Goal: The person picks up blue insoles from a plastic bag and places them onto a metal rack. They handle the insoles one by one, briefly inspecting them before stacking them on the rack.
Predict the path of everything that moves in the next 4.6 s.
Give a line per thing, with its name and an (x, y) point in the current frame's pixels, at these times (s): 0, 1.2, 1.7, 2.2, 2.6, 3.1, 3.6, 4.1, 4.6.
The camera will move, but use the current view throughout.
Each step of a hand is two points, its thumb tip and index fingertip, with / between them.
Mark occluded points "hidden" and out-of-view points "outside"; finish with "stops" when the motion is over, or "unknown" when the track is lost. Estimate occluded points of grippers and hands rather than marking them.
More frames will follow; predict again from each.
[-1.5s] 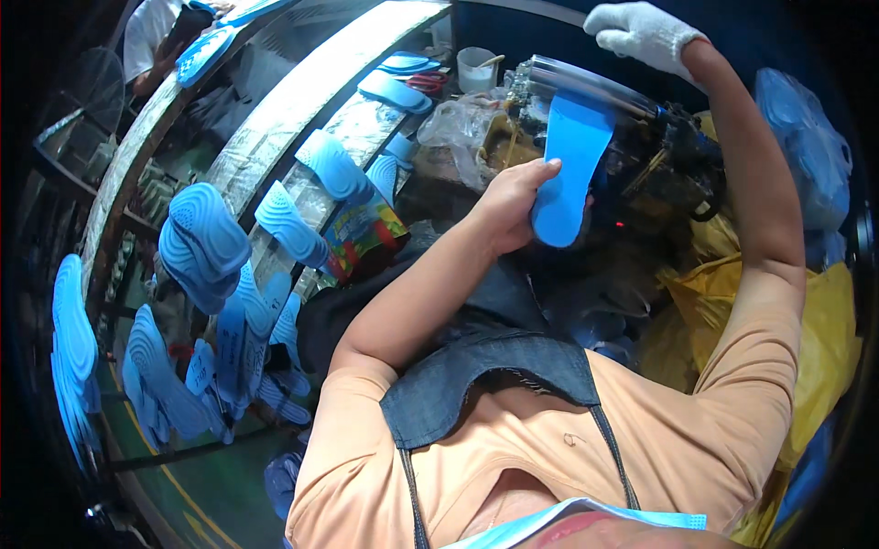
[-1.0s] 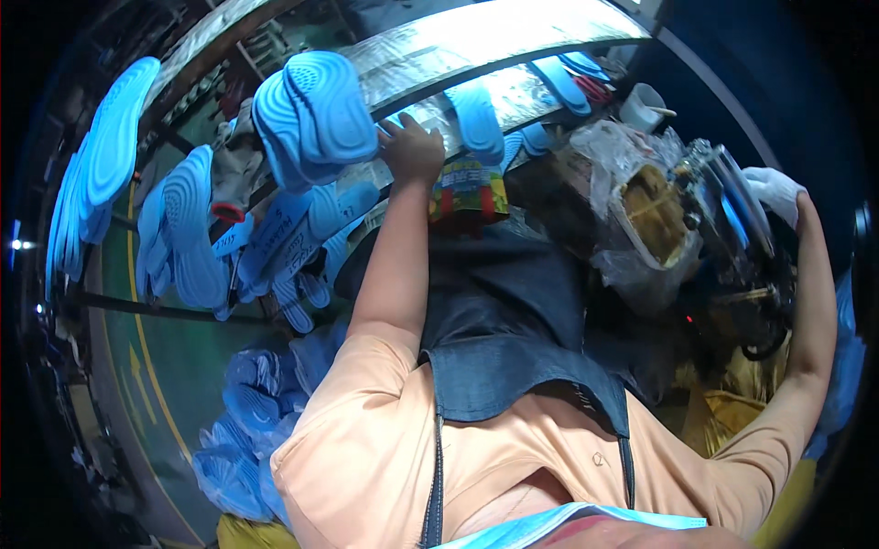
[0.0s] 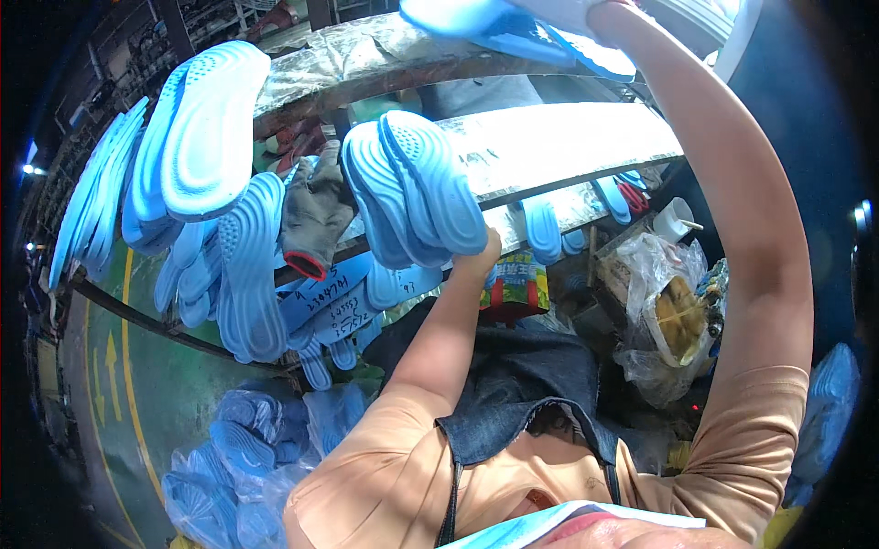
blue insole: (481, 22) (517, 37) (517, 37) (517, 37) hidden hidden hidden hidden hidden
blue insole: hidden (710, 373) (726, 339) (763, 273) (664, 51) (437, 26) (418, 42) stops
blue insole: (541, 228) (541, 228) (541, 228) (541, 228) (541, 228) (541, 228) (546, 224) (721, 341) (730, 348)
left hand: (493, 229)/(483, 228) (705, 347)/(729, 355) (617, 269)/(605, 246) (561, 225)/(531, 197) (577, 231)/(552, 200) (553, 227)/(537, 202) (548, 220)/(544, 199) (675, 354)/(702, 296) (688, 340)/(679, 329)
right hand: (511, 1)/(518, 2) (812, 271)/(809, 255) (756, 296)/(748, 290) (776, 263)/(772, 263) (734, 37)/(714, 21) outside outside (794, 253)/(792, 239) (775, 284)/(772, 284)

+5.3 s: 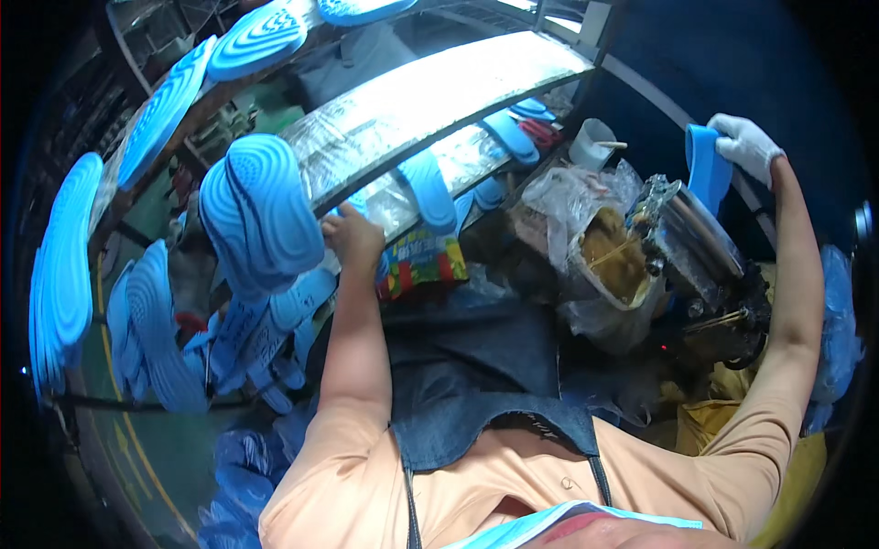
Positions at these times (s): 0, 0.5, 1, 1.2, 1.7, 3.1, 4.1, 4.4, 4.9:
blue insole: (707, 167) outside outside outside outside outside hidden hidden hidden
blue insole: (352, 209) (352, 209) (371, 212) (370, 231) (632, 310) (662, 22) outside hidden hidden
blue insole: (427, 189) (427, 189) (427, 189) (427, 189) (427, 189) (427, 189) (429, 180) (498, 226) (673, 324)
left hand: (376, 225)/(342, 205) (382, 231)/(360, 220) (376, 228)/(348, 211) (369, 223)/(346, 210) (559, 276)/(596, 255) (457, 195)/(421, 172) (439, 191)/(413, 166) (462, 215)/(484, 168) (643, 306)/(662, 292)
right hand: (721, 144)/(712, 141) outside outside outside (741, 141)/(739, 115) (703, 12)/(688, 11) outside (714, 101)/(716, 79) (742, 205)/(739, 183)

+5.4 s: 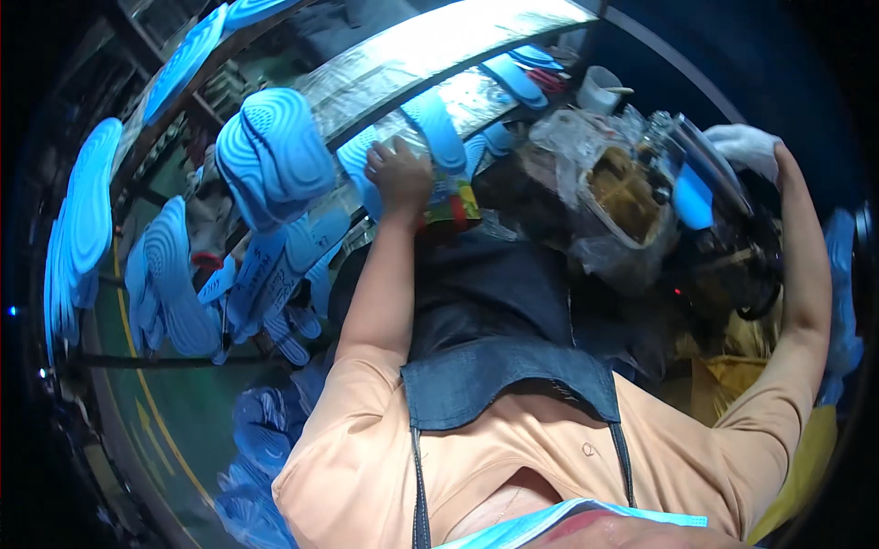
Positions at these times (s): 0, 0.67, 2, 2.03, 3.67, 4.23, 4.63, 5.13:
blue insole: (694, 192) outside hidden hidden hidden hidden hidden hidden
blue insole: (363, 165) hidden (514, 176) (552, 180) outside outside stops
left hand: (430, 155)/(399, 137) (395, 160)/(379, 147) (493, 147)/(529, 135) (526, 154)/(572, 143) (478, 141)/(449, 118) stops
right hand: (716, 155)/(705, 149) outside (736, 64)/(731, 42) (747, 81)/(743, 59) outside outside outside outside

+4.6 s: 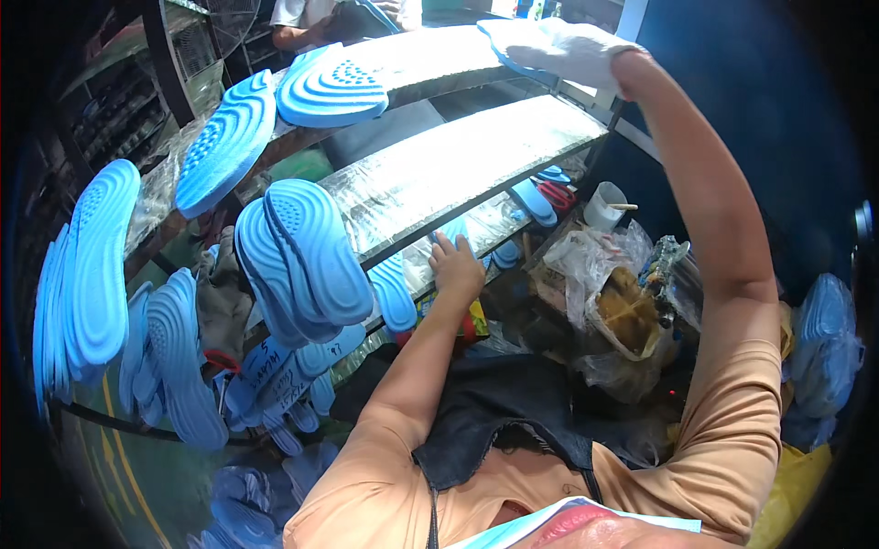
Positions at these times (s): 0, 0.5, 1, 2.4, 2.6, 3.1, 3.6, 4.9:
blue insole: (453, 233) (453, 233) (457, 240) (699, 308) (710, 257) (642, 83) (414, 65) (453, 48)
blue insole: (393, 292) (393, 292) (393, 292) (393, 292) (393, 292) hidden hidden (439, 278)
left hand: (478, 262)/(455, 236) (478, 261)/(456, 237) (470, 256)/(453, 234) (431, 269)/(398, 246) (405, 278)/(382, 262) (406, 282)/(391, 264) (405, 276)/(388, 259) (419, 272)/(440, 258)
right hand: (509, 69)/(535, 38) (518, 82)/(545, 30) (564, 73)/(577, 45) (710, 270)/(703, 269) (717, 239)/(712, 234) (663, 39)/(630, 35) (464, 25)/(466, 19) (662, 184)/(628, 116)

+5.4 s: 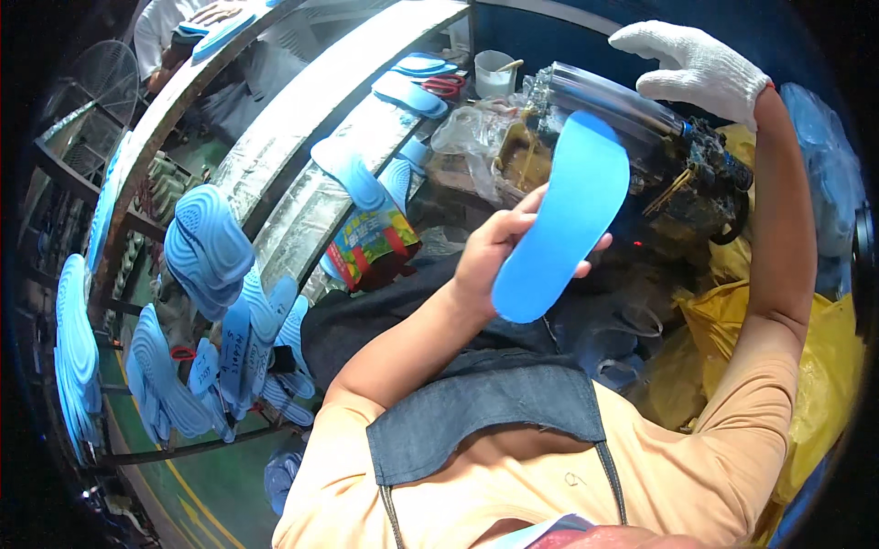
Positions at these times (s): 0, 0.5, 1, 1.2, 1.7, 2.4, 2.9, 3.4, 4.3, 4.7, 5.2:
blue insole: (563, 220) (610, 164) (625, 62) (576, 0) (167, 93) (176, 92) (176, 92) (176, 92) (176, 92) hidden hidden
blue insole: (349, 173) (349, 173) (349, 173) (349, 173) (349, 173) (313, 200) (343, 231) (596, 224) (605, 68) (222, 16) (126, 166)
left hand: (530, 213)/(574, 179) (454, 186)/(436, 169) (377, 187)/(355, 169) (367, 199)/(353, 183) (359, 217)/(344, 199) (352, 204)/(343, 194) (371, 223)/(378, 177) (577, 218)/(600, 174) (443, 223)/(451, 221) (445, 223)/(451, 221) (430, 230)/(438, 224)
right hand: (645, 83)/(620, 40) (634, 92)/(622, 92) (634, 52)/(633, 52) outside (164, 28)/(176, 38) (192, 87)/(176, 57) (348, 18)/outside (638, 58)/(629, 25) (626, 70)/(614, 65) outside (124, 105)/(139, 97)

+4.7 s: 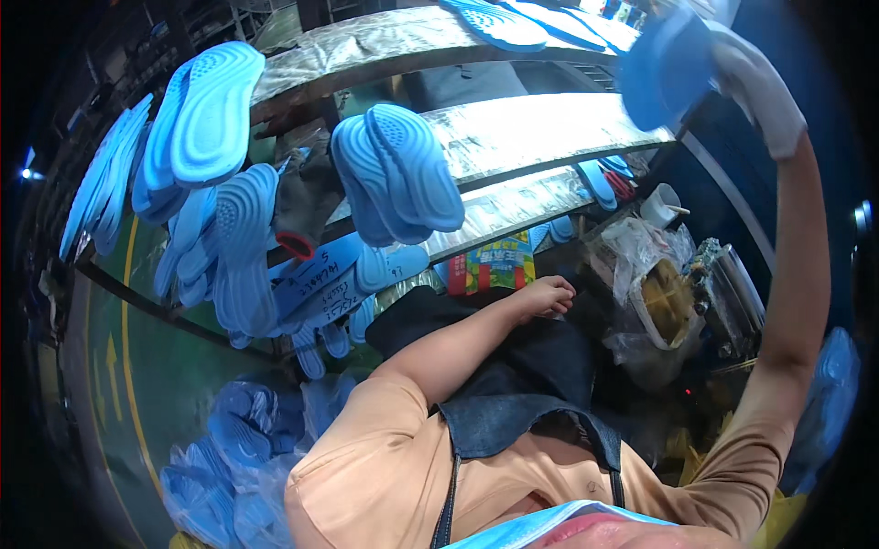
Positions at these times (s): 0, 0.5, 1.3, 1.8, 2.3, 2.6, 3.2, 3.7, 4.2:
blue insole: (668, 69) (429, 31) (570, 89) (570, 89) hidden hidden hidden hidden hidden
stack of blue insoles: hidden hidden hidden hidden hidden (237, 445) (237, 445) (236, 434) (253, 436)
right hand: (720, 51)/(697, 37) outside (586, 262)/(572, 251) (573, 286)/(555, 279) (593, 287)/(570, 278) (589, 278)/(556, 266) (581, 271)/(549, 262) (581, 272)/(552, 264) (567, 261)/(535, 249)

